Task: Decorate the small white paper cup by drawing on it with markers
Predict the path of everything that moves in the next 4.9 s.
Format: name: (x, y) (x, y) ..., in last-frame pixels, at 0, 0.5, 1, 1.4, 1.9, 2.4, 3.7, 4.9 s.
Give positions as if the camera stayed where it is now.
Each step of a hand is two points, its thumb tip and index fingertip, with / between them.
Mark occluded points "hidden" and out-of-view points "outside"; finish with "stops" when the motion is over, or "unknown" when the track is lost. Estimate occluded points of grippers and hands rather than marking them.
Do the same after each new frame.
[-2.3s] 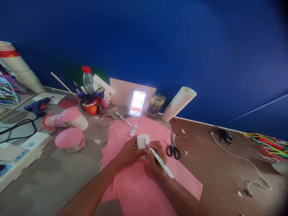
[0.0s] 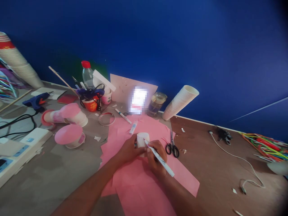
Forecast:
white marker with pink tip: (160, 159) (163, 157) (163, 156) (163, 157) (166, 154) (164, 155) (166, 153) (167, 156)
right hand: (150, 148)/(148, 147) (153, 147)/(151, 145) (153, 147)/(151, 144) (152, 147)/(150, 144) (155, 145)/(153, 143) stops

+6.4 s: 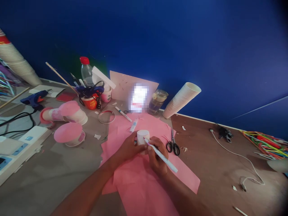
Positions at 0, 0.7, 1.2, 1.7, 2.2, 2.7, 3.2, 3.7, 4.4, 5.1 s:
white marker with pink tip: (162, 156) (165, 152) (166, 152) (163, 153) (165, 152) (169, 150) (158, 145) (156, 149) (156, 148) (168, 148)
left hand: (149, 146)/(144, 135) (146, 146)/(143, 134) (146, 146)/(143, 134) (147, 146)/(144, 134) (146, 146)/(143, 134) (146, 145)/(143, 133) (143, 141)/(144, 133) (148, 148)/(144, 134) stops
right hand: (151, 146)/(149, 144) (154, 144)/(152, 142) (155, 143)/(153, 141) (152, 145)/(151, 142) (155, 143)/(153, 141) (162, 141)/(160, 135) (152, 139)/(155, 131) (150, 142)/(153, 133) (150, 140)/(151, 133) (163, 141)/(159, 132)

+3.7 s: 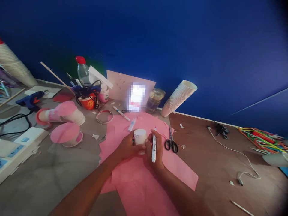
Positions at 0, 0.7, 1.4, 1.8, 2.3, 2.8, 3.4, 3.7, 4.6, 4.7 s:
small white paper cup: (140, 139) (141, 140) (141, 139) (141, 138) (140, 137) (141, 134) (139, 131) stops
white marker with pink tip: (154, 147) (154, 146) (166, 145) (163, 147) (160, 152) (161, 152) (159, 153) (157, 153) stops
left hand: (146, 146)/(142, 133) (146, 145)/(143, 135) (144, 145)/(142, 134) (142, 142)/(141, 130) (140, 135)/(140, 133) (140, 135)/(140, 126) (137, 131)/(139, 130) (136, 131)/(139, 130) stops
right hand: (148, 140)/(151, 131) (148, 138)/(149, 131) (160, 138)/(157, 130) (157, 140)/(154, 132) (153, 145)/(147, 137) (153, 144)/(149, 137) (150, 146)/(147, 144) (148, 146)/(145, 144) stops

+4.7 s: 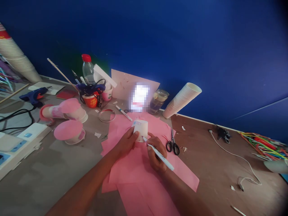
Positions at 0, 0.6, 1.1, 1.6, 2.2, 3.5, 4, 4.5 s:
small white paper cup: (141, 131) (141, 131) (141, 131) (140, 131) (140, 130) (140, 130) (147, 137) (154, 129)
white marker with pink tip: (158, 154) (159, 156) (161, 152) (163, 149) (164, 144) (162, 153) (159, 142) (163, 137)
left hand: (139, 131)/(140, 132) (140, 131)/(141, 131) (139, 130)/(141, 131) (139, 130)/(141, 132) (138, 129)/(139, 133) (138, 129)/(140, 131) (146, 137)/(148, 133) (135, 136)/(135, 125)
right hand: (150, 146)/(147, 144) (150, 148)/(146, 147) (152, 146)/(149, 143) (154, 142)/(151, 140) (156, 138)/(153, 137) (155, 146)/(152, 139) (152, 137)/(158, 128) (157, 131)/(164, 125)

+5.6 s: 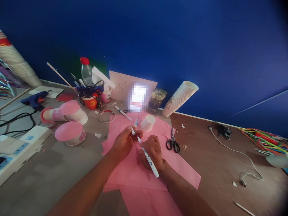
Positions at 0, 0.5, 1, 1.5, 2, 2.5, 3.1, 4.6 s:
white marker with pink tip: (148, 158) (146, 156) (143, 153) (141, 150) (142, 151) (149, 143) (135, 149) (111, 126)
white marker with green band: (123, 113) (123, 113) (123, 113) (123, 113) (123, 113) (123, 113) (123, 113) (145, 126)
small white marker cap: (133, 131) (136, 135) (135, 135) (134, 135) (134, 136) (144, 128) hidden hidden
left hand: (132, 127)/(135, 129) (136, 130)/(138, 132) (133, 130)/(137, 132) (133, 131)/(137, 134) (134, 132)/(137, 137) (126, 127)/(128, 126) (115, 122)/(114, 120) (130, 128)/(131, 129)
right hand: (141, 150)/(137, 148) (141, 149)/(136, 143) (138, 150)/(133, 145) (137, 147)/(133, 147) (137, 148)/(138, 153) (144, 143)/(140, 139) (135, 144)/(129, 135) (151, 127)/(147, 123)

